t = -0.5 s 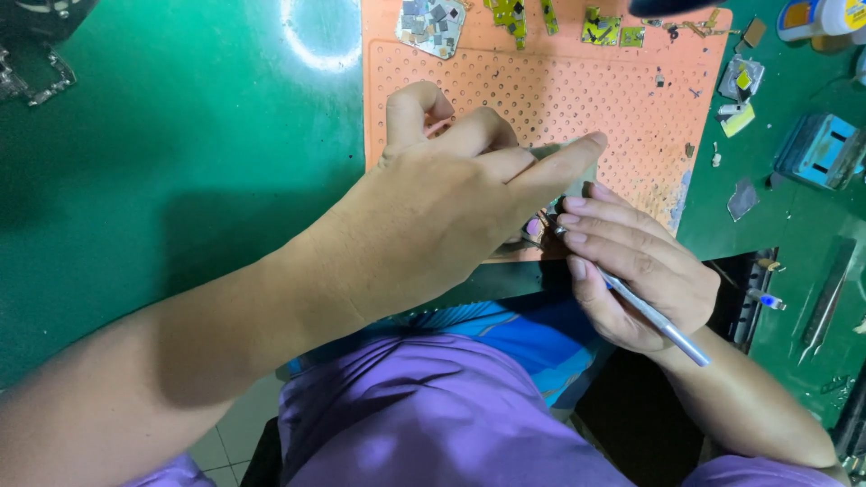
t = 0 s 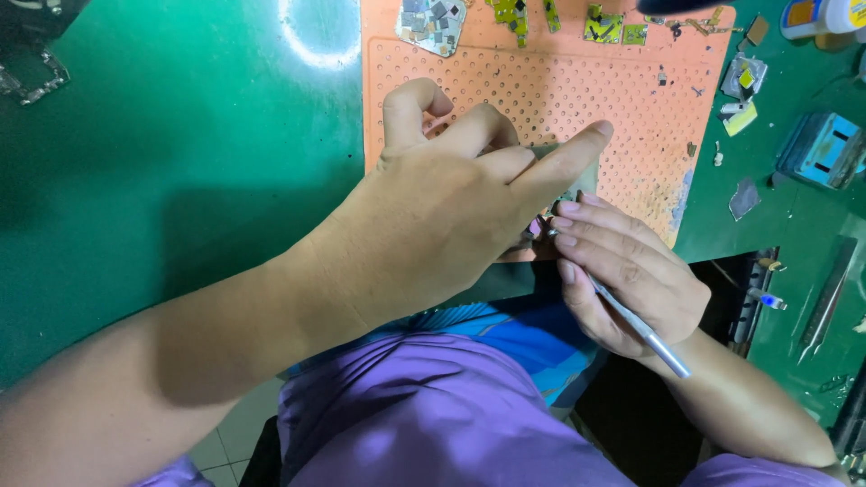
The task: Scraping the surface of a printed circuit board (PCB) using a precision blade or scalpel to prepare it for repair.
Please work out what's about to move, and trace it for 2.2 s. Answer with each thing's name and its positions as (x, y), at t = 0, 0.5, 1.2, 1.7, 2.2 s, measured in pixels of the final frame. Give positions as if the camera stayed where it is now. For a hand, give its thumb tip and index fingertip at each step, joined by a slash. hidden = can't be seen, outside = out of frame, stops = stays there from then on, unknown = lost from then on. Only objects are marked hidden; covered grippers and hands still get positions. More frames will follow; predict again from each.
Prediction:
left hand: (523, 240)/(596, 129) (521, 243)/(591, 132) (513, 239)/(593, 135) (507, 210)/(597, 131) (522, 229)/(593, 135)

